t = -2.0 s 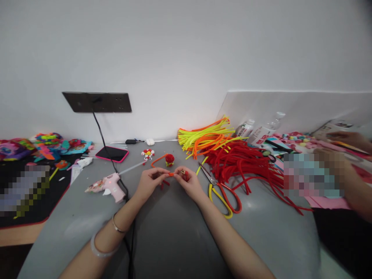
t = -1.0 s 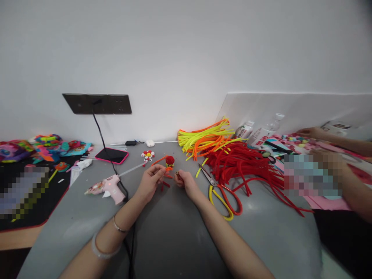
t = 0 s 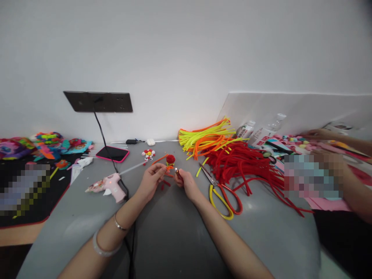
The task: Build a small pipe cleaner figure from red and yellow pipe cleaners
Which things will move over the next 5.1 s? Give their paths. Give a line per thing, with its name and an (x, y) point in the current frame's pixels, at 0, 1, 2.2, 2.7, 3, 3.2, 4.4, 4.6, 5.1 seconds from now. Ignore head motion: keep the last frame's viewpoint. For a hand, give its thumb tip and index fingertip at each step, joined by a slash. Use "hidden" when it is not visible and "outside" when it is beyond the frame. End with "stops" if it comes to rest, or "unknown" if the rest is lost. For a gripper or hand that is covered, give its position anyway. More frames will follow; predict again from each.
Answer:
small orange pipe cleaner piece: (169, 170) (172, 175) stops
red lighter: (178, 175) (181, 176) (188, 173) (184, 178) (183, 179) stops
left hand: (167, 167)/(166, 169) (170, 173)/(170, 175) (171, 174)/(171, 176) (171, 174)/(173, 175) stops
right hand: (179, 168)/(181, 182) (179, 171)/(188, 182) (184, 167)/(192, 179) (180, 171)/(189, 182) (179, 172)/(189, 182) (178, 174)/(189, 184) (181, 169)/(187, 183) stops

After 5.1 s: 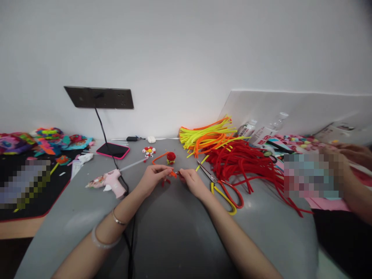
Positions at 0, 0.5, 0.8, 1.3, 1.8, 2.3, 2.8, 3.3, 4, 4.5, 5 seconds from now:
small orange pipe cleaner piece: (173, 174) (173, 175) (173, 175) (171, 171) (170, 167) (172, 168) (171, 168) (172, 169) (173, 170) (175, 176) (175, 180)
red lighter: (181, 174) (181, 175) (182, 176) (192, 171) (189, 174) (181, 173) (181, 173) (179, 173) (194, 166) (191, 166) (191, 164)
left hand: (172, 170)/(174, 170) (173, 170)/(174, 170) (172, 170)/(173, 170) (171, 168)/(170, 170) (171, 168)/(169, 169) (173, 170)/(170, 172) (173, 169)/(169, 177) (174, 170)/(170, 177) (174, 171)/(169, 179) (175, 176)/(172, 180) (175, 180)/(171, 183)
right hand: (178, 168)/(185, 181) (178, 169)/(186, 181) (179, 170)/(186, 182) (192, 163)/(194, 178) (191, 164)/(187, 177) (181, 165)/(182, 178) (181, 164)/(182, 177) (180, 165)/(182, 178) (198, 157)/(190, 170) (189, 167)/(189, 169) (190, 165)/(188, 169)

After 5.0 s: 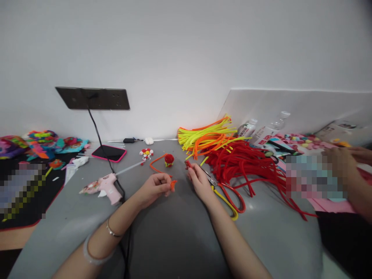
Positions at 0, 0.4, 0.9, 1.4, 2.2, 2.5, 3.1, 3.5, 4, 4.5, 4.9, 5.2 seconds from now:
small orange pipe cleaner piece: (173, 185) (169, 173) (170, 176) (169, 175) (172, 177) (172, 178) (172, 178) (172, 178) (169, 177) (168, 177) (171, 176) (177, 197)
red lighter: (190, 167) (190, 169) (187, 172) (185, 177) (182, 178) (183, 178) (182, 178) (182, 178) (185, 179) stops
left hand: (173, 186)/(168, 188) (170, 174)/(167, 177) (166, 178)/(166, 181) (164, 177)/(165, 181) (167, 180)/(168, 182) (167, 180)/(169, 184) (166, 180)/(169, 184) (166, 180)/(169, 184) (165, 180)/(166, 182) (165, 179)/(164, 180) (170, 180)/(172, 181) (177, 190)/(175, 190)
right hand: (189, 168)/(187, 172) (188, 170)/(186, 170) (189, 173)/(188, 168) (187, 172)/(191, 176) (174, 179)/(177, 180) (175, 178)/(178, 180) (176, 178)/(177, 179) (178, 178)/(176, 180) (182, 179)/(181, 181) (176, 199)/(178, 201) (178, 189)/(182, 191) (178, 197)/(181, 198)

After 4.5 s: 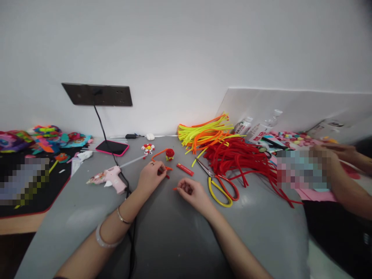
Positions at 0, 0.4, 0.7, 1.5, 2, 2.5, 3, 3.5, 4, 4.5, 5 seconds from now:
small orange pipe cleaner piece: (169, 169) (172, 168) (177, 185) (173, 174) stops
left hand: (166, 171)/(165, 172) (171, 171)/(173, 173) (178, 180)/(176, 180) (175, 176)/(176, 173) (172, 170)/(170, 171) (174, 172)/(171, 175) (172, 170)/(171, 173) (173, 171)/(172, 175) (173, 171)/(172, 175) (174, 172)/(172, 176) (173, 171)/(169, 175)
right hand: (177, 188)/(178, 190) (179, 179)/(182, 180) (178, 185)/(181, 187) (177, 169)/(179, 172) (170, 173)/(172, 174) (172, 174)/(175, 176) (173, 172)/(174, 172) (175, 172)/(172, 172) (176, 172)/(174, 173) (176, 172)/(173, 173) (171, 175)/(172, 166)

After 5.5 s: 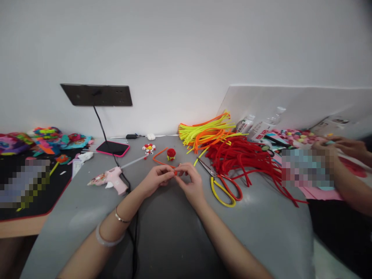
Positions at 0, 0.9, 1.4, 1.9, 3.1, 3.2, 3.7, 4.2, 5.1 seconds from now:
red lighter: (184, 169) (184, 169) (184, 169) (184, 169) (186, 169) (187, 168) (194, 165) (188, 169) (187, 169)
left hand: (175, 172)/(173, 176) (176, 173)/(176, 172) (172, 168)/(171, 171) (173, 168)/(174, 172) (172, 168)/(172, 168) (171, 168)/(171, 168) (174, 170)/(174, 169) (173, 169)/(173, 167) (175, 169)/(172, 172)
right hand: (175, 174)/(175, 172) (179, 171)/(180, 173) (176, 173)/(178, 172) (179, 171)/(179, 174) (186, 168)/(187, 165) (185, 169)/(186, 167) (186, 166)/(187, 163) (177, 169)/(179, 172) (179, 168)/(177, 172)

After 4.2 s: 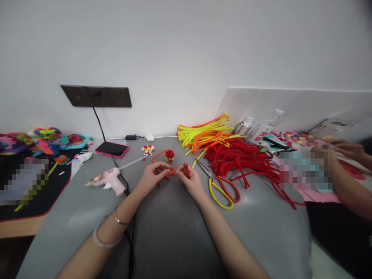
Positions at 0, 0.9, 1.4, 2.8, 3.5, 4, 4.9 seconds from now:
left hand: (172, 170)/(172, 168) (173, 170)/(170, 173) (175, 174)/(172, 179) (170, 169)/(168, 173) (172, 171)/(170, 174) (174, 172)/(171, 176) (174, 173)/(172, 177)
right hand: (176, 170)/(178, 174) (177, 170)/(176, 173) (175, 173)/(175, 176) (187, 166)/(182, 177) (183, 170)/(188, 181) (181, 169)/(187, 180) (178, 172)/(185, 183)

